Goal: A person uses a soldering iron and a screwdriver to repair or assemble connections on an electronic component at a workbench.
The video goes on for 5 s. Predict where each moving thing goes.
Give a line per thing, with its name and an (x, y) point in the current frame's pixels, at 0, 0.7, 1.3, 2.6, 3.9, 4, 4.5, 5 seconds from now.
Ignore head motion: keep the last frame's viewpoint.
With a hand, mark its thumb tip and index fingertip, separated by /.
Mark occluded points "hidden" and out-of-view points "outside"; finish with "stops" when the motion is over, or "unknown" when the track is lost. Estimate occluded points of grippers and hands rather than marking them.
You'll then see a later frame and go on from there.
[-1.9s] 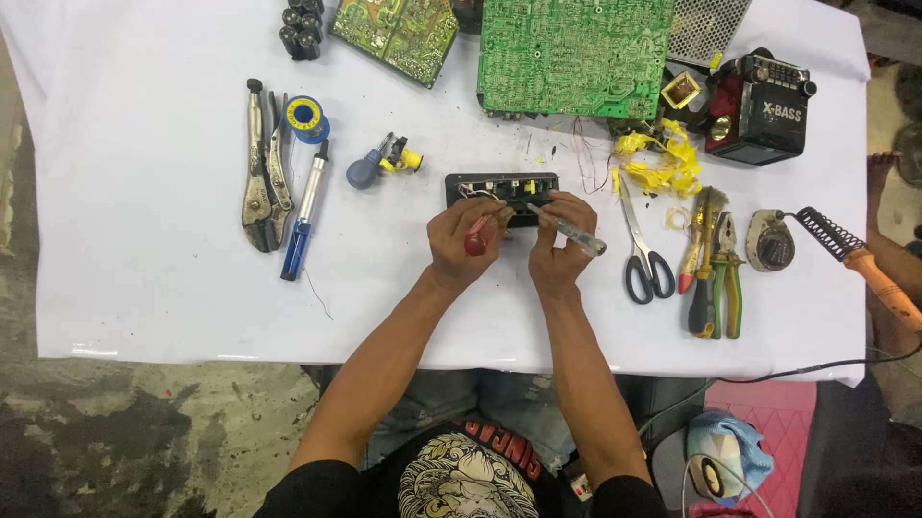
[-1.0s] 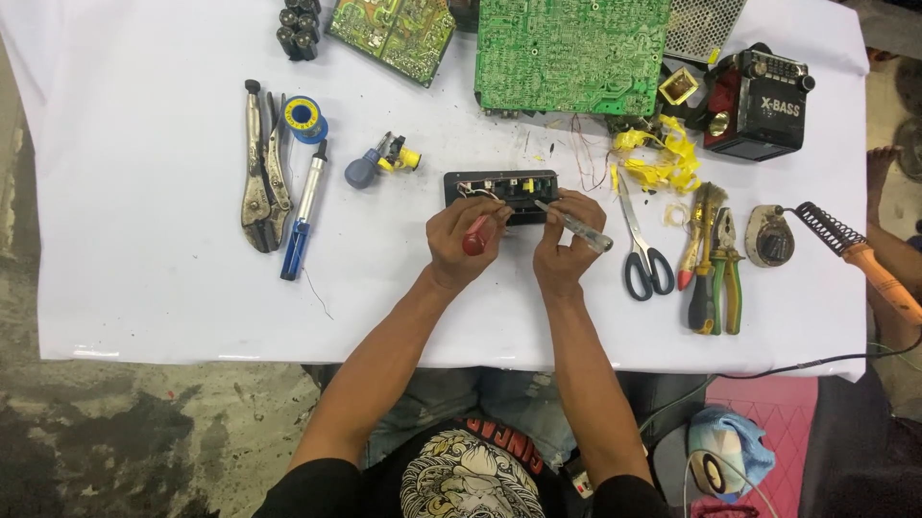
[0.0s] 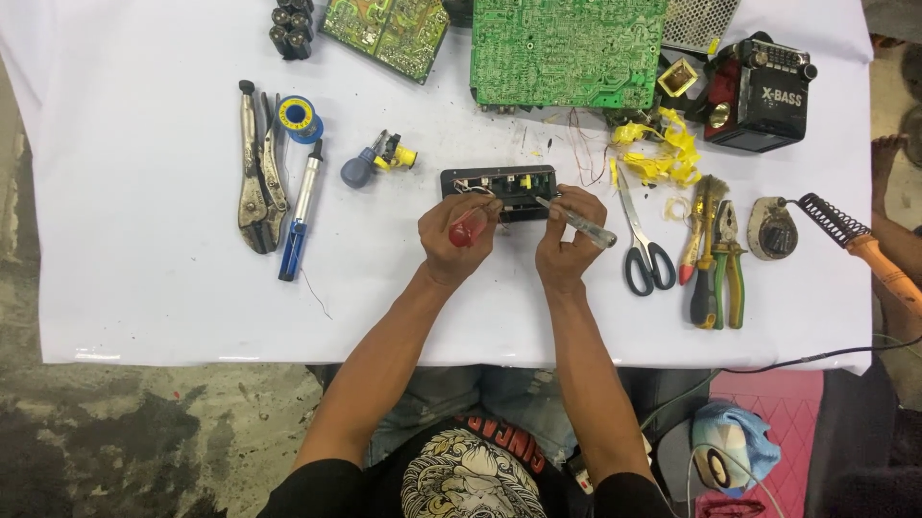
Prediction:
red-handled screwdriver: (470, 226) (470, 226) (471, 233) (496, 247) (486, 239) (489, 240) (473, 244) (481, 234)
clear-handled screwdriver: (578, 222) (578, 220) (563, 222) (584, 217) (587, 216) (586, 217) (576, 226) (552, 226)
left hand: (503, 202)/(492, 204) (503, 206)/(490, 205) (506, 208)/(493, 207) (521, 217)/(514, 215) (518, 209)/(511, 209) (521, 211)/(513, 209) (511, 212)/(502, 210) (510, 206)/(499, 203)
right hand: (558, 205)/(557, 207) (553, 204)/(556, 205) (540, 203)/(541, 205) (562, 202)/(563, 203) (566, 198)/(567, 201) (564, 198)/(565, 201) (557, 212)/(557, 210) (529, 205)/(534, 203)

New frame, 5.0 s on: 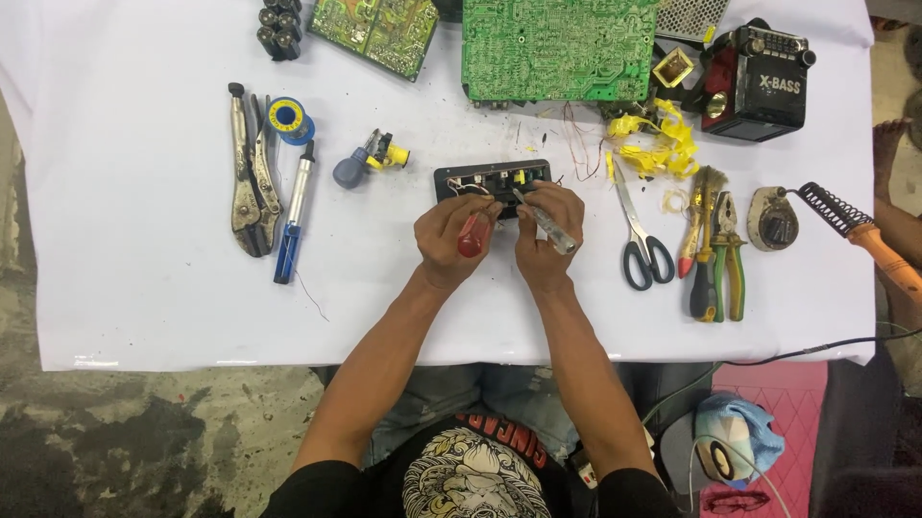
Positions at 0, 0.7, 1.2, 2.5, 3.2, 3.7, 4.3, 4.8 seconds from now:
clear-handled screwdriver: (546, 223) (548, 220) (550, 227) (545, 226) (548, 226) (560, 224) (565, 223) (585, 215)
right hand: (522, 202)/(527, 201) (524, 202)/(529, 200) (526, 211)/(529, 212) (518, 207)/(518, 214) (521, 211)/(524, 208) (536, 206)/(538, 206) (541, 207)/(543, 207) (565, 198)/(565, 199)

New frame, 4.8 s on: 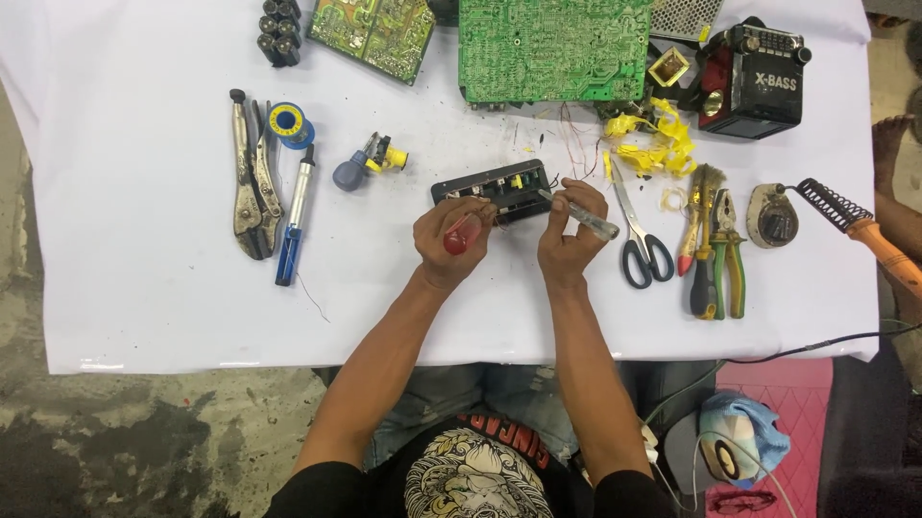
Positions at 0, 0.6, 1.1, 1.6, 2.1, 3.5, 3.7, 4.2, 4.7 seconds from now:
clear-handled screwdriver: (581, 213) (583, 213) (585, 213) (580, 215) (573, 218) (552, 221) (554, 223) (550, 224) (572, 217)
right hand: (560, 197)/(560, 198) (563, 195)/(563, 196) (564, 194)/(564, 198) (559, 197)/(558, 202) (551, 201)/(552, 205) (527, 205)/(531, 204) (529, 207)/(534, 207) (526, 209)/(527, 210) (552, 201)/(552, 202)

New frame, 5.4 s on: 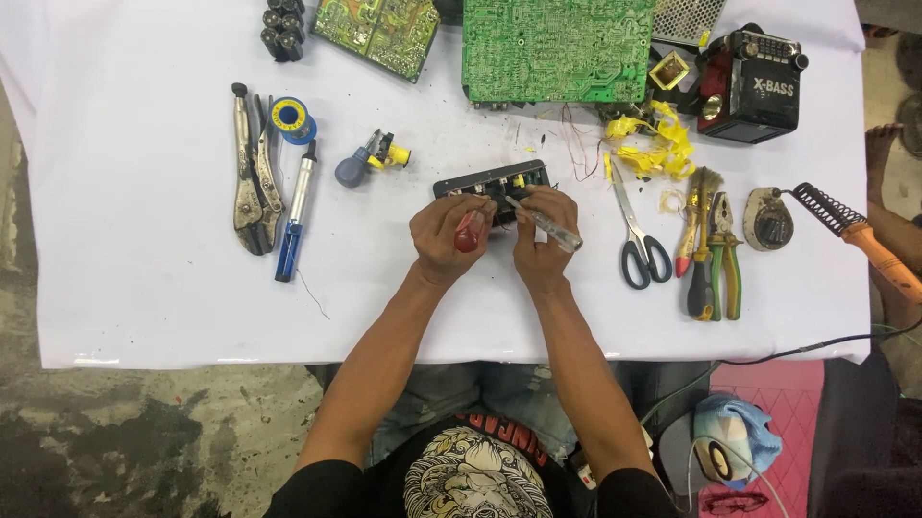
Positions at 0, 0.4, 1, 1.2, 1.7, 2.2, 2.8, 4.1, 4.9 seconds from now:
clear-handled screwdriver: (545, 223) (540, 228) (557, 225) (560, 224) (577, 220) (576, 218) (573, 220) (556, 231) (537, 224)
right hand: (522, 205)/(524, 208) (515, 215)/(519, 209) (534, 209)/(535, 209) (537, 207)/(539, 205) (557, 201)/(556, 204) (555, 199)/(556, 203) (551, 201)/(553, 205) (534, 221)/(536, 215) (513, 207)/(515, 208)

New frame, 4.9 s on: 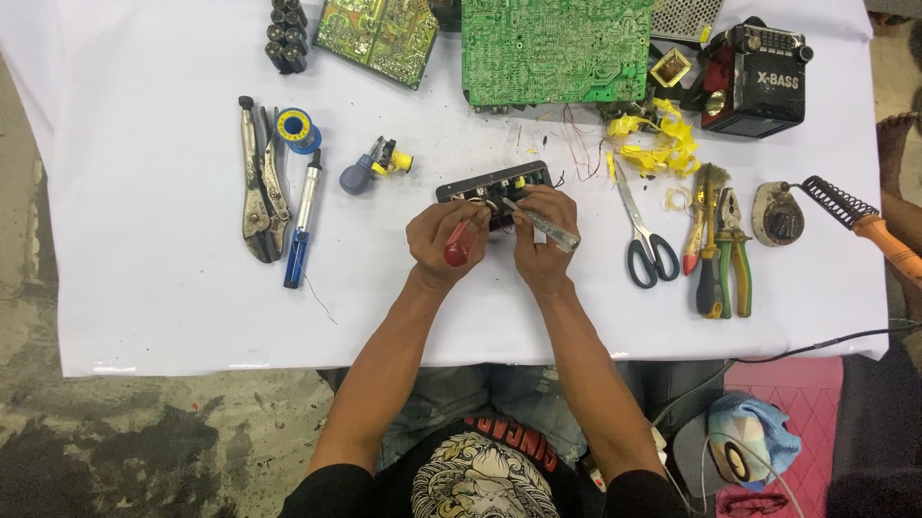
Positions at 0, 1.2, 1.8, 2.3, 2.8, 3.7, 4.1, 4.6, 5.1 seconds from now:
clear-handled screwdriver: (542, 224) (552, 224) (570, 225) (561, 220) (567, 222) (582, 217) (588, 214) (577, 219) (557, 223)
right hand: (517, 207)/(519, 208) (526, 210)/(529, 209) (547, 210)/(547, 206) (537, 206)/(539, 206) (544, 205)/(545, 206) (560, 199)/(561, 202) (569, 198)/(570, 201) (555, 202)/(556, 204) (533, 210)/(536, 207)

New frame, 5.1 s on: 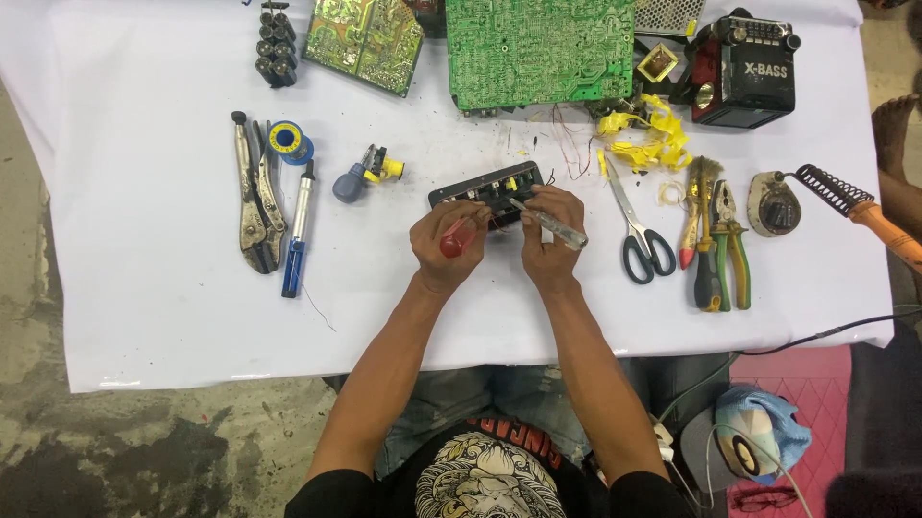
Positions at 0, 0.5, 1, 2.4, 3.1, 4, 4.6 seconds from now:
clear-handled screwdriver: (549, 223) (553, 223) (572, 216) (538, 227) (552, 223) (575, 216) (579, 215)
right hand: (525, 211)/(528, 208) (529, 208)/(533, 207) (552, 201)/(553, 200) (512, 211)/(514, 211) (531, 210)/(529, 211) (555, 198)/(556, 201) (558, 197)/(561, 199)

